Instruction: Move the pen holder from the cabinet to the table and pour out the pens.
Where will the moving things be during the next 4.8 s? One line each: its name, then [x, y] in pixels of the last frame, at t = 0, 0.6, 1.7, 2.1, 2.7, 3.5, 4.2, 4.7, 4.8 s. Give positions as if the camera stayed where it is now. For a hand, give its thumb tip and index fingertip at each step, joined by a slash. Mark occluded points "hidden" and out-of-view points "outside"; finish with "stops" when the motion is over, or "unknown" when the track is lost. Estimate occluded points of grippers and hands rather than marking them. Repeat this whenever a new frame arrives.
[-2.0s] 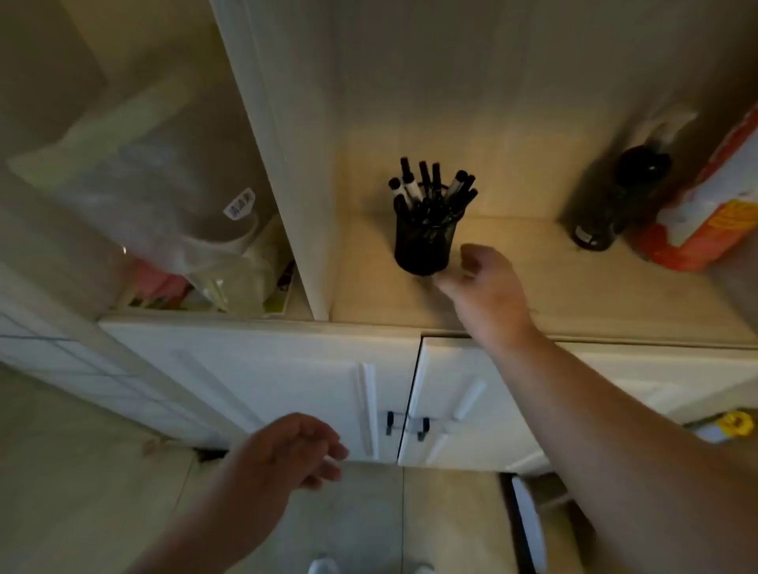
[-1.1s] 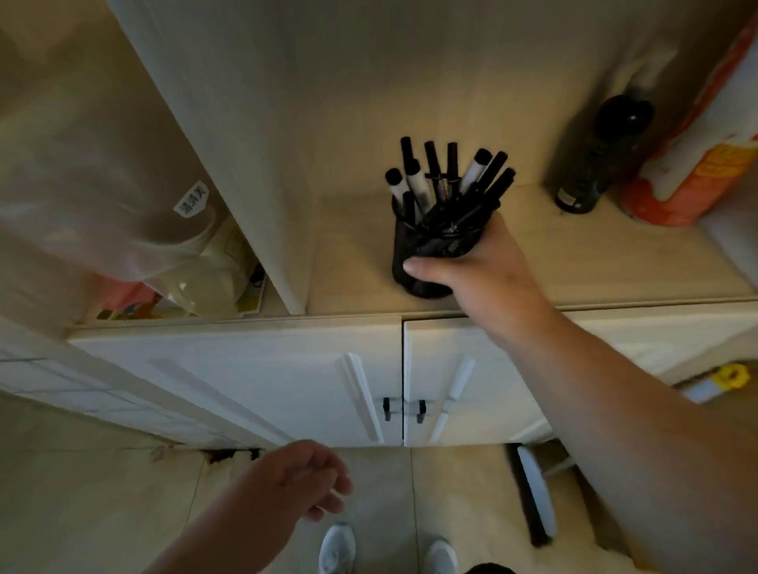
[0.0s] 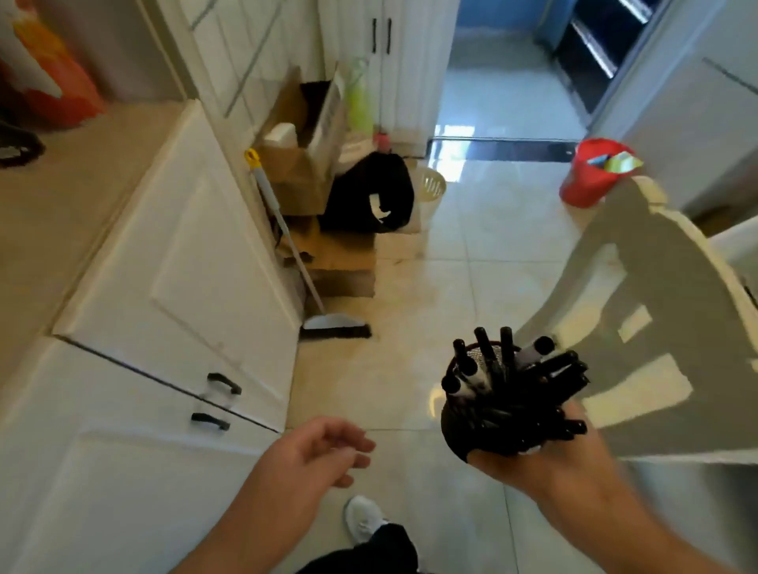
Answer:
black mesh pen holder: [488, 420] outside hidden outside outside outside outside outside outside
bunch of black and white marker pens: [518, 385] outside hidden hidden hidden hidden outside outside outside
left hand: [340, 454]/[357, 446] outside outside outside outside outside outside outside outside
right hand: [512, 386]/[484, 388] outside unknown

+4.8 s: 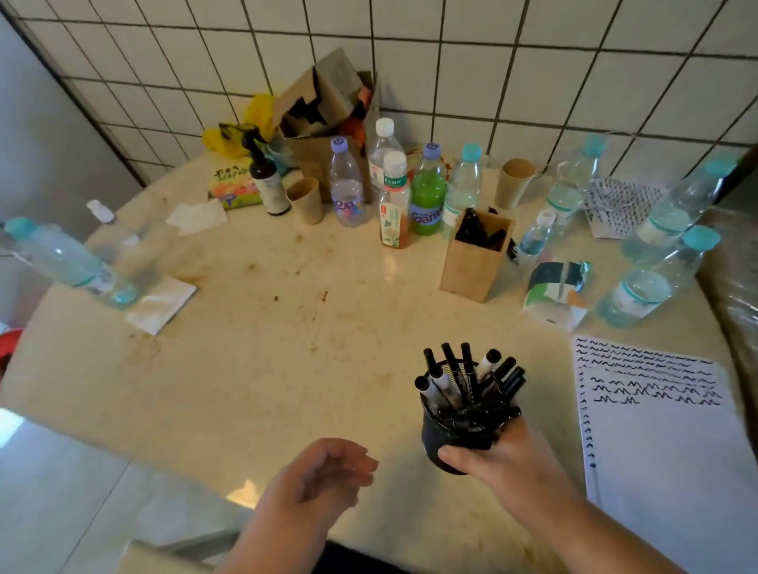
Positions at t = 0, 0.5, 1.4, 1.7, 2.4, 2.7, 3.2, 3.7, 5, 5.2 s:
black mesh pen holder: [457, 432] [369, 370] [332, 310] [325, 312] [326, 310] [331, 309] [350, 314] [379, 323] [395, 312] [395, 312]
bunch of black and white marker pens: [470, 385] [391, 342] [318, 313] [312, 317] [307, 314] [305, 313] [313, 315] [322, 324] stops
left hand: [350, 489]/[356, 460] [270, 403]/[280, 389] [214, 371]/[228, 361] [218, 381]/[232, 366] [224, 374]/[237, 357] [229, 376]/[241, 359] [236, 380]/[248, 364] [247, 381]/[266, 371] [292, 430]/[308, 414] [310, 459]/[329, 443]
right hand: [442, 455]/[452, 399] [358, 392]/[375, 343] [326, 335]/[341, 295] [322, 328]/[334, 295] [329, 323]/[336, 290] [336, 323]/[341, 284] [358, 326]/[360, 287] [388, 341]/[392, 295] [415, 465]/[419, 438] [454, 535]/[455, 493]

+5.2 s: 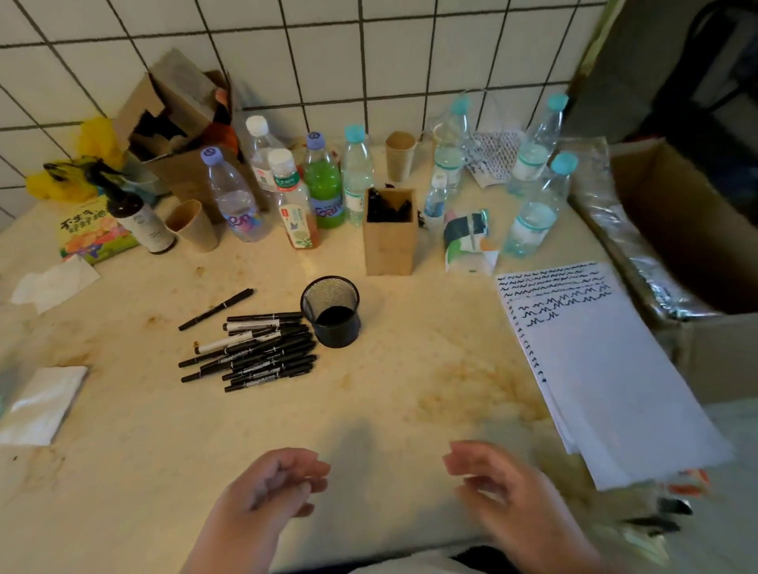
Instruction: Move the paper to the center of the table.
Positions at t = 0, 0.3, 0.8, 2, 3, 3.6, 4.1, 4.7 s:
white paper with a few scribbled rows: [610, 376] [610, 376] [610, 376] [582, 380] [542, 338] [442, 310] [397, 324] [329, 346]
left hand: [300, 496]/[314, 470] [329, 488]/[338, 469] [394, 435]/[403, 423] [647, 511]/[622, 484] [570, 489]/[575, 466] [373, 451]/[380, 429] [324, 485]/[332, 458] [175, 481]/[190, 457]
right hand: [462, 495]/[450, 458] [484, 513]/[469, 474] [505, 485]/[494, 444] [700, 435]/[699, 420] [679, 392]/[665, 383] [511, 376]/[510, 372] [474, 392]/[463, 381] [374, 416]/[362, 408]

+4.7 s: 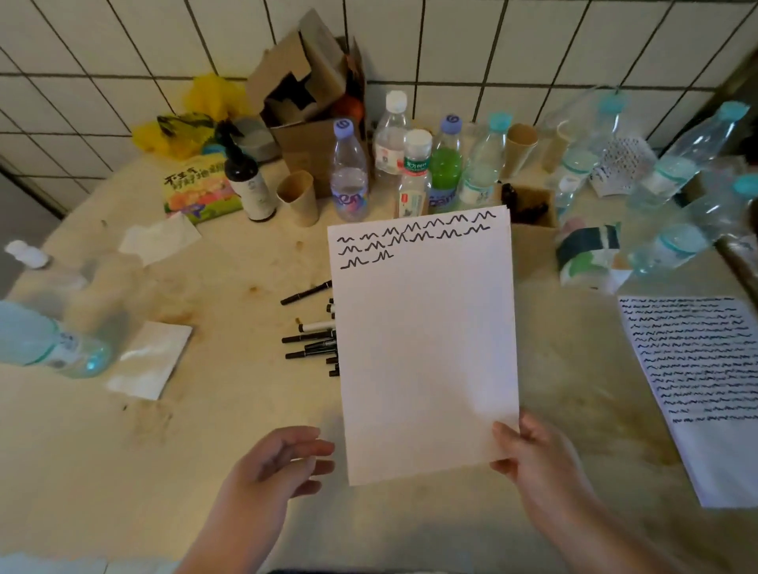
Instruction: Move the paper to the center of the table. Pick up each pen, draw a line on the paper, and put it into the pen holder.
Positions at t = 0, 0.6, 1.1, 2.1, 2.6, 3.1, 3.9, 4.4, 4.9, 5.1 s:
white paper with a few scribbled rows: [425, 343] [333, 348] [307, 333] [330, 509] [339, 487] [326, 459] stops
black marker pen: [308, 292] [308, 292] [308, 292] [308, 292] [308, 292] [308, 292] [301, 295] [291, 412] [320, 407] [318, 413]
left hand: [302, 467]/[317, 444] [200, 417]/[215, 396] [247, 354]/[253, 339] [255, 502]/[251, 469] [265, 490]/[266, 451] [286, 374]/[282, 361] [301, 391]/[296, 351] [300, 396]/[292, 364] [275, 369]/[283, 374] [295, 406]/[290, 416]
right hand: [494, 431]/[484, 420] [379, 433]/[367, 416] [362, 419]/[348, 400] [387, 524]/[350, 503] [396, 497]/[400, 487] [356, 427]/[350, 405] [310, 295]/[303, 286] [270, 395]/[272, 398] [309, 393]/[293, 409] [294, 410]/[285, 418]

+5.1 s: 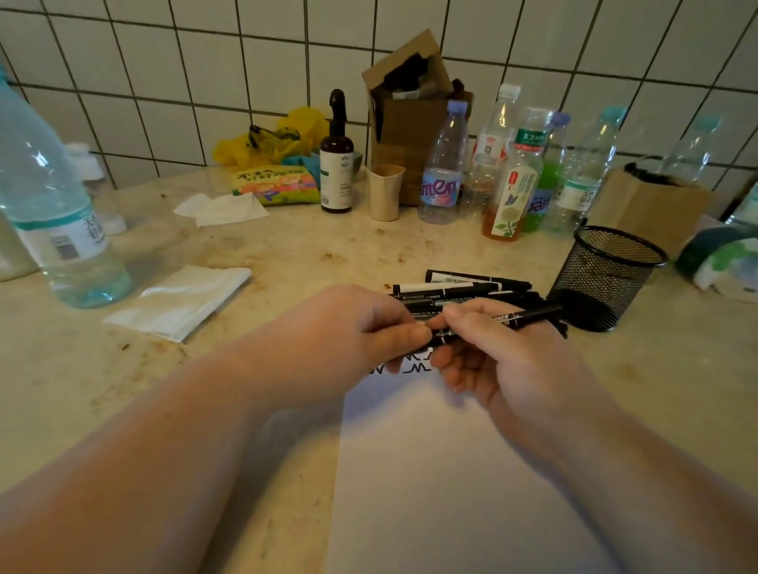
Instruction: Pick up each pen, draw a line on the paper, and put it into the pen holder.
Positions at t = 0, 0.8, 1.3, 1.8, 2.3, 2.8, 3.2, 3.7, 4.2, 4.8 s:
black marker pen: [480, 328] [481, 333] [445, 357] [445, 358] [455, 355] [498, 323] [491, 316] [464, 323] [463, 318] [621, 227]
left hand: [431, 326]/[413, 356] [383, 282]/[375, 302] [385, 352]/[389, 347] [392, 341]/[388, 347] [377, 333]/[387, 346] [377, 332]/[387, 331] [390, 324]/[394, 330] [409, 334]/[413, 338] [413, 330]/[417, 332] [390, 365]/[390, 346]
right hand: [446, 309]/[427, 326] [442, 315]/[427, 342] [400, 354]/[394, 366] [403, 357]/[399, 372] [411, 354]/[405, 371] [458, 303]/[450, 328] [472, 301]/[462, 309] [454, 306]/[443, 317] [461, 306]/[440, 317] [608, 216]/[609, 211]

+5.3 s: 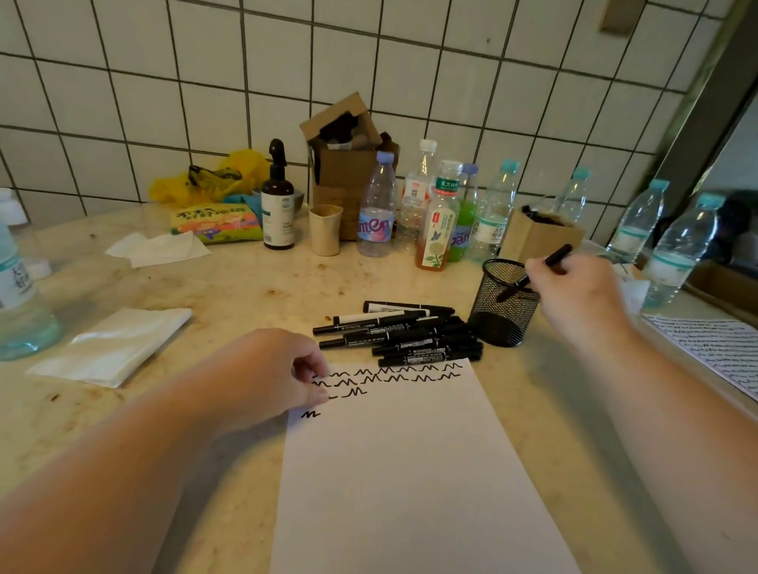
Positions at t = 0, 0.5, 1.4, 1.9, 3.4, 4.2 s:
black marker pen: [534, 273] [514, 290] [515, 299] stops
black marker pen: [429, 357] [429, 357] [411, 360] [432, 307] [400, 381] [406, 379]
left hand: [329, 391]/[328, 377] [329, 390]/[328, 376] [333, 390]/[330, 371] [334, 377]/[331, 377] [326, 360]/[324, 370] [331, 360]/[329, 370]
right hand: [532, 254]/[534, 286] [506, 261]/[523, 290] [421, 355]/[421, 350] [416, 295]/[415, 294] [364, 375]/[361, 391] [372, 372]/[371, 391]

